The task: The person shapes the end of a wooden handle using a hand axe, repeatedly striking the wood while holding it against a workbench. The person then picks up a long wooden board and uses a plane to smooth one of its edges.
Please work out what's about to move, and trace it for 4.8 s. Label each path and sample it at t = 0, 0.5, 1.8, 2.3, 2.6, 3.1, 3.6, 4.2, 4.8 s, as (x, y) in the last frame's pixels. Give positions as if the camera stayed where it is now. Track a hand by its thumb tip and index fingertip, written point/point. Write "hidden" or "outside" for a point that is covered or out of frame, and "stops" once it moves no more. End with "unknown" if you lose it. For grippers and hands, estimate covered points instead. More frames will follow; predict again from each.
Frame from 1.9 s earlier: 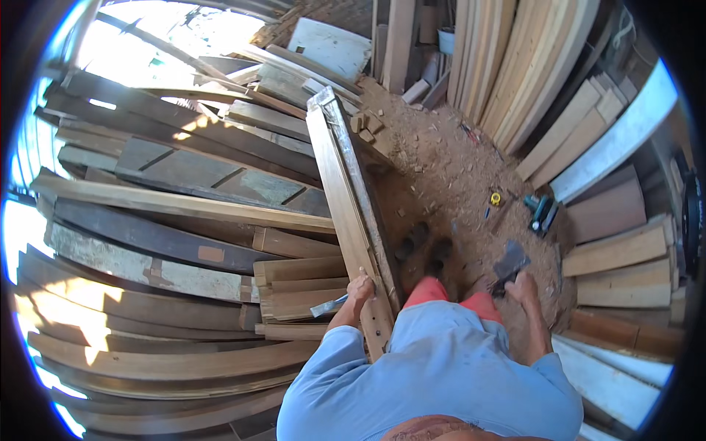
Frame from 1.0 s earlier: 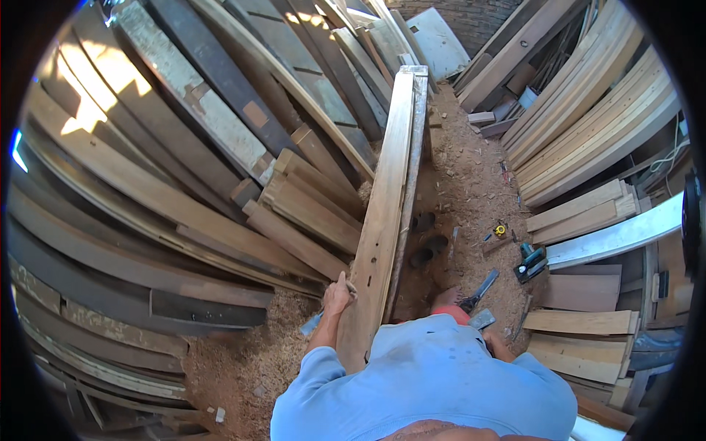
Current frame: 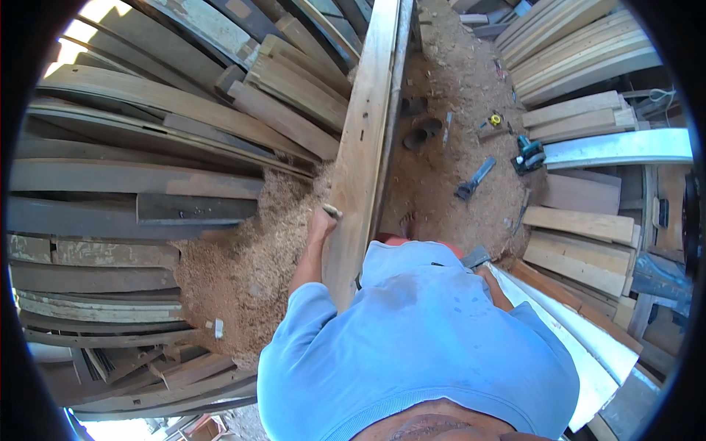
hand axe with dark handle: (475, 260) (476, 297) (496, 209) (503, 212) (509, 191) (495, 173) (495, 167) (492, 166) (493, 151)
wood chisel with worn handle: (331, 212) (329, 241) (495, 234) (503, 231) (509, 215) (493, 194) (493, 187) (487, 176) (504, 168)
long light wooden board: (363, 138) (364, 167) (378, 70) (381, 57) (384, 43) (388, 27) (390, 20) (394, 19) (384, 56)
left hand: (340, 216)/(334, 214) (336, 245)/(330, 242) (389, 142)/(375, 111) (388, 115)/(361, 94) (394, 101)/(365, 77) (391, 97)/(368, 68) (396, 81)/(374, 54) (400, 51)/(386, 36) (377, 238)/(343, 205)
right hand: (470, 279)/(476, 277) (466, 310)/(467, 303) (488, 223)/(492, 222) (495, 222)/(498, 228) (500, 204)/(503, 210) (488, 188)/(495, 195) (488, 179)/(494, 185) (490, 178)/(497, 181) (495, 167)/(499, 165)

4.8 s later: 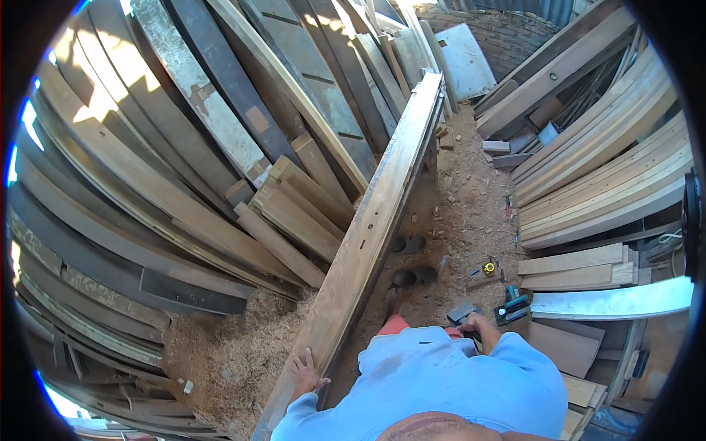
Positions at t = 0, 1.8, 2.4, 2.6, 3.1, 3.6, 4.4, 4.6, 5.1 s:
hand axe with dark handle: (463, 316) (390, 431) outside (356, 429) outside outside outside (315, 413) (315, 409)
wood chisel with worn handle: (470, 334) outside outside outside (311, 388) (316, 379) (313, 385) (309, 387) (311, 390)
long light wooden board: (367, 229) (335, 305) (305, 358) stops
left hand: (328, 380)/(306, 348) (301, 353)/(292, 341) (334, 431)/(348, 430) outside (323, 398)/(320, 391) (330, 389)/(327, 384) (325, 394)/(325, 390) (322, 394)/(324, 389) (327, 392)/(330, 388)
right hand: (460, 333)/(466, 329) (378, 440)/(386, 440) (372, 438)/(371, 436) (346, 434)/(349, 426) outside outside outside (309, 418)/(320, 418) (308, 418)/(318, 415)

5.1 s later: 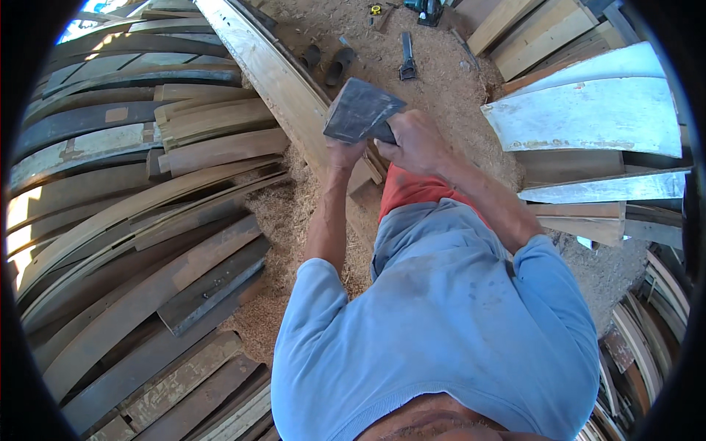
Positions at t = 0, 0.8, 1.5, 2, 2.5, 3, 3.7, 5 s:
hand axe with dark handle: (370, 119) (381, 118) (457, 82) (483, 77) (390, 103) (490, 75) (458, 89) (388, 126)
wood chisel with worn handle: (352, 137) (361, 137) (340, 107) (346, 110) (349, 124) (340, 115) (358, 129) (360, 146)
left hand: (367, 124)/(360, 111) (377, 126)/(373, 116) (360, 99)/(358, 96) (364, 102)/(363, 98) (369, 118)/(364, 105) (361, 109)/(359, 104) (374, 124)/(371, 118) (381, 136)/(376, 125)
right hand: (382, 141)/(385, 127) (396, 133)/(393, 120) (420, 106)/(422, 89) (438, 95)/(441, 86) (398, 130)/(399, 119) (451, 95)/(454, 83) (412, 108)/(419, 107) (400, 144)/(406, 136)

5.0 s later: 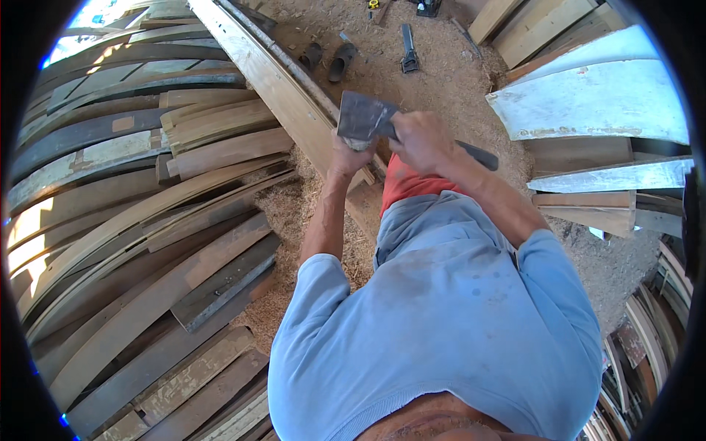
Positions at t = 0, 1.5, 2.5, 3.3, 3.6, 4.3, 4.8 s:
hand axe with dark handle: (381, 121) (360, 144) (412, 136) (345, 161) (345, 133) (334, 181) (346, 164)
wood chisel with worn handle: (356, 142) (338, 167) (327, 146) (339, 172) (336, 175) (330, 183) (335, 182)
left hand: (377, 131)/(372, 120) (357, 152)/(350, 140) (345, 131)/(342, 128) (352, 153)/(344, 143) (340, 127)/(328, 117) (344, 165)/(340, 158) (352, 163)/(342, 151)
right hand: (393, 138)/(400, 130) (371, 159)/(371, 143) (391, 170)/(393, 164) (357, 169)/(351, 146) (356, 174)/(359, 154) (343, 182)/(338, 164) (362, 173)/(361, 156)

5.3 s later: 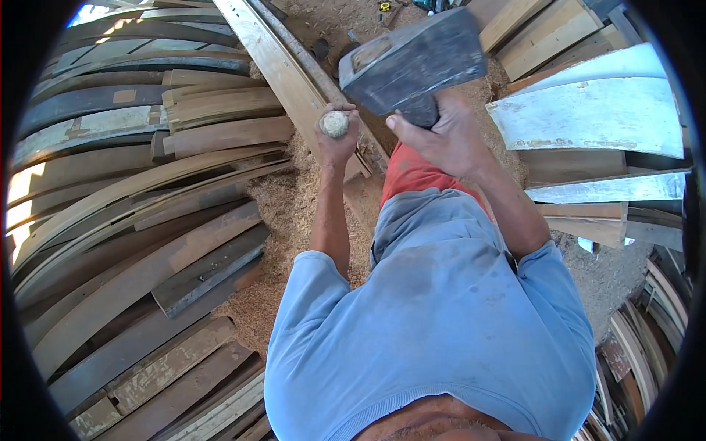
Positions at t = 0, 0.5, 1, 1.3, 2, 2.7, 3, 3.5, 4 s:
hand axe with dark handle: (416, 79) (446, 77) (416, 79) (489, 68) (403, 108) (426, 94) (438, 87) (481, 79) (530, 92)
wood chisel with worn handle: (335, 125) (343, 133) (339, 119) (348, 126) (352, 146) (283, 165) (325, 192) (330, 126) (370, 116)
left hand: (352, 115)/(348, 110) (362, 124)/(360, 119) (356, 110)/(352, 105) (368, 118)/(366, 115) (370, 141)/(365, 133) (296, 147)/(283, 144) (331, 170)/(323, 169) (356, 114)/(351, 113) (390, 112)/(385, 110)
right hand: (394, 120)/(394, 104) (393, 103)/(393, 91) (400, 117)/(404, 101) (440, 99)/(442, 88) (390, 135)/(393, 113) (410, 133)/(416, 124) (415, 126)/(421, 121) (440, 112)/(449, 111) (483, 110)/(488, 109)

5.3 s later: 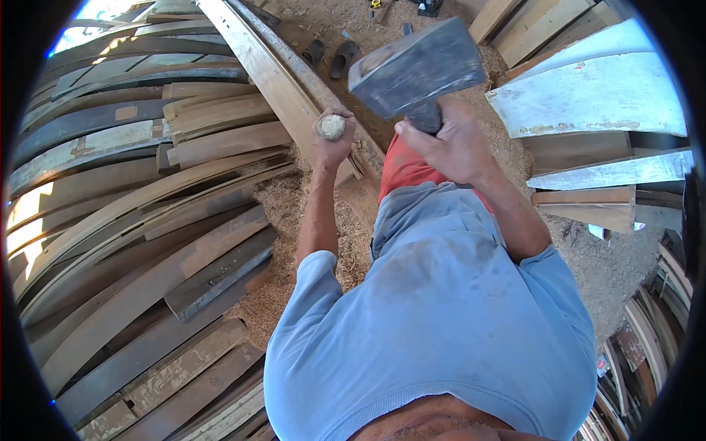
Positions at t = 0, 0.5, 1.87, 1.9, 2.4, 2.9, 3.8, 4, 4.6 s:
hand axe with dark handle: (419, 86) (384, 125) (472, 91) (471, 91) (464, 92) (463, 94) (437, 90) (431, 86) (416, 83)
wood chisel with worn handle: (332, 128) (352, 148) (414, 114) (418, 115) (444, 123) (440, 127) (420, 130) (415, 129) (404, 131)
long light wooden board: (281, 89) (281, 89) (281, 89) (281, 89) (279, 87) (282, 85) (282, 102) (281, 105) (262, 99)
left hand: (353, 122)/(351, 119) (374, 148)/(367, 137) (467, 158)/(478, 140) (466, 162)/(478, 144) (346, 161)/(300, 162) (356, 162)/(307, 154) (343, 163)/(324, 150) (343, 163)/(324, 150) (357, 154)/(318, 129)
right hand: (404, 129)/(406, 111) (394, 150)/(399, 136) (441, 112)/(435, 106) (441, 114)/(437, 108) (441, 108)/(448, 106) (438, 110)/(445, 107) (414, 112)/(423, 107) (408, 111)/(417, 107) (395, 111)/(403, 106)

